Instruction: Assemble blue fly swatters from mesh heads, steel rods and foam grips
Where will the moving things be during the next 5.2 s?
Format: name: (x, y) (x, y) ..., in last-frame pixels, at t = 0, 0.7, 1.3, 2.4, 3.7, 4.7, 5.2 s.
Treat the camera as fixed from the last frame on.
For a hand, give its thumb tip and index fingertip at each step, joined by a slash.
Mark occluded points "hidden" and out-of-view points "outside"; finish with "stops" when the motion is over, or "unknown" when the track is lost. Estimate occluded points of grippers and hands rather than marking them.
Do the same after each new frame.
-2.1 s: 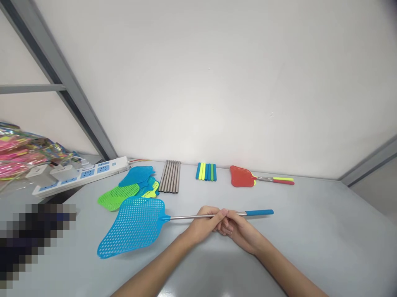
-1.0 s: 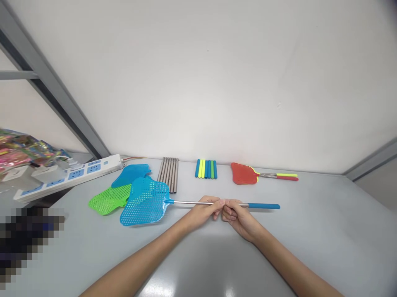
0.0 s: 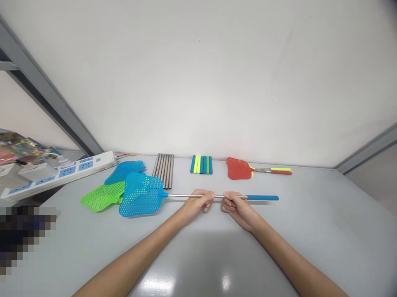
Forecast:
left hand: (215, 193)/(207, 207) (211, 192)/(201, 206) (213, 195)/(205, 210) (215, 202)/(221, 198) (212, 200)/(207, 203) (205, 196)/(199, 199) (202, 194)/(197, 198)
right hand: (225, 194)/(234, 206) (227, 194)/(237, 206) (230, 193)/(240, 206) (228, 194)/(232, 210) (226, 197)/(233, 210) (231, 194)/(240, 206) (233, 195)/(243, 205)

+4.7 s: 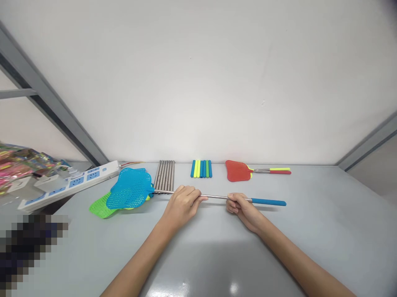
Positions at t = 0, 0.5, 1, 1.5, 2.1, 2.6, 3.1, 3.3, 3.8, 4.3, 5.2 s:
blue telescopic fly swatter: (195, 195) (196, 195) (195, 195) (194, 194) (194, 193) (195, 193) (197, 194) (197, 194) (195, 194) (194, 196) (168, 206)
left hand: (204, 198)/(199, 201) (201, 197)/(196, 201) (199, 196)/(193, 200) (195, 196)/(189, 199) (191, 194)/(186, 199) (191, 195)/(186, 199) (192, 195)/(186, 199) (193, 196)/(187, 200) (197, 196)/(193, 199) (201, 200)/(198, 198) (212, 209)/(208, 210)
right hand: (229, 195)/(238, 206) (231, 196)/(241, 205) (231, 195)/(241, 205) (232, 195)/(241, 205) (233, 194)/(242, 203) (234, 194)/(243, 202) (234, 193)/(242, 203) (234, 193)/(243, 202) (234, 192)/(244, 204) (234, 192)/(242, 205) (222, 203)/(223, 219)

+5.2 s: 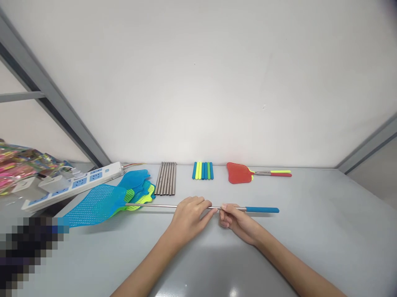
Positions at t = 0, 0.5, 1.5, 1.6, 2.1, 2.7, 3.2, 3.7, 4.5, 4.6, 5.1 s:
blue telescopic fly swatter: (171, 206) (171, 214) (172, 206) (171, 205) (170, 204) (170, 203) (170, 201) (171, 200) (166, 198) stops
left hand: (214, 210)/(211, 211) (217, 212)/(212, 219) (213, 208)/(206, 214) (213, 208)/(206, 214) (211, 206)/(204, 211) (209, 205)/(203, 211) (208, 204)/(202, 209) (204, 203)/(198, 209) (196, 201)/(190, 205) (196, 200)/(190, 206) (203, 200)/(196, 202)
right hand: (224, 204)/(225, 220) (223, 208)/(233, 221) (226, 204)/(235, 215) (226, 203)/(237, 215) (228, 202)/(238, 212) (229, 201)/(239, 213) (230, 201)/(239, 210) (230, 200)/(240, 211) (234, 197)/(244, 208) (233, 196)/(244, 208) (233, 195)/(240, 209)

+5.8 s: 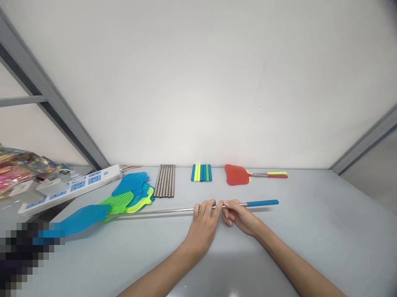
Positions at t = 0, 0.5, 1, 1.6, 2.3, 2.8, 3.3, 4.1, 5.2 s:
blue telescopic fly swatter: (161, 212) (167, 205) (167, 203) (167, 197) (167, 195) (167, 196) (164, 195) (159, 193) (156, 193)
left hand: (213, 215)/(222, 203) (217, 211)/(220, 208) (217, 209)/(219, 207) (214, 206)/(210, 208) (208, 201)/(203, 205) (208, 202)/(202, 205) (204, 201)/(199, 204) (201, 199)/(197, 203) (194, 196)/(189, 200)
right hand: (226, 201)/(229, 216) (226, 203)/(227, 218) (225, 203)/(227, 218) (225, 201)/(233, 213) (229, 201)/(238, 210) (230, 202)/(240, 212) (231, 201)/(241, 211) (234, 198)/(242, 209) (239, 194)/(248, 204)

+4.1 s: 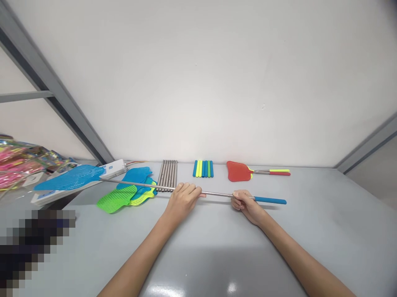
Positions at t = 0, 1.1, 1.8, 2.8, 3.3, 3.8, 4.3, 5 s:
blue telescopic fly swatter: (161, 187) (158, 186) (156, 185) (151, 183) (155, 183) (170, 191) (168, 190) (157, 187)
left hand: (202, 194)/(198, 197) (195, 191)/(190, 195) (189, 189)/(187, 193) (183, 187)/(180, 190) (187, 187)/(188, 185) (204, 199)/(207, 195) (202, 196)/(203, 195) (195, 189)/(196, 187)
right hand: (234, 194)/(243, 205) (240, 190)/(248, 200) (242, 189)/(251, 200) (250, 187)/(260, 197) (252, 182)/(258, 196) (228, 197)/(223, 212) (232, 193)/(233, 210) (259, 176)/(243, 188)

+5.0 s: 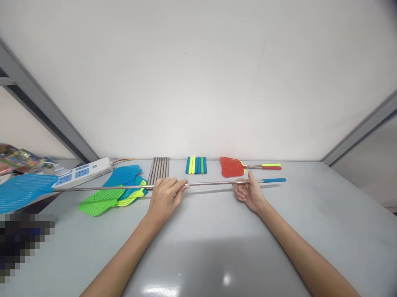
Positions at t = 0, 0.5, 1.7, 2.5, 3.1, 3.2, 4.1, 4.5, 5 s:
blue telescopic fly swatter: (146, 186) (144, 185) (207, 186) (226, 184) (244, 189) (246, 190) (250, 194) (254, 194) (250, 194)
left hand: (186, 187)/(188, 185) (188, 187)/(188, 185) (187, 188)/(190, 185) (173, 180)/(171, 181) (189, 190)/(189, 190) (191, 190)/(190, 190) (191, 191)/(192, 189) (191, 192)/(189, 194) (192, 192)/(190, 194)
right hand: (252, 171)/(236, 184) (255, 172)/(241, 185) (239, 179)/(231, 184) (254, 175)/(254, 184) (232, 184)/(226, 186) (230, 187)/(223, 185) (228, 190)/(218, 188) stops

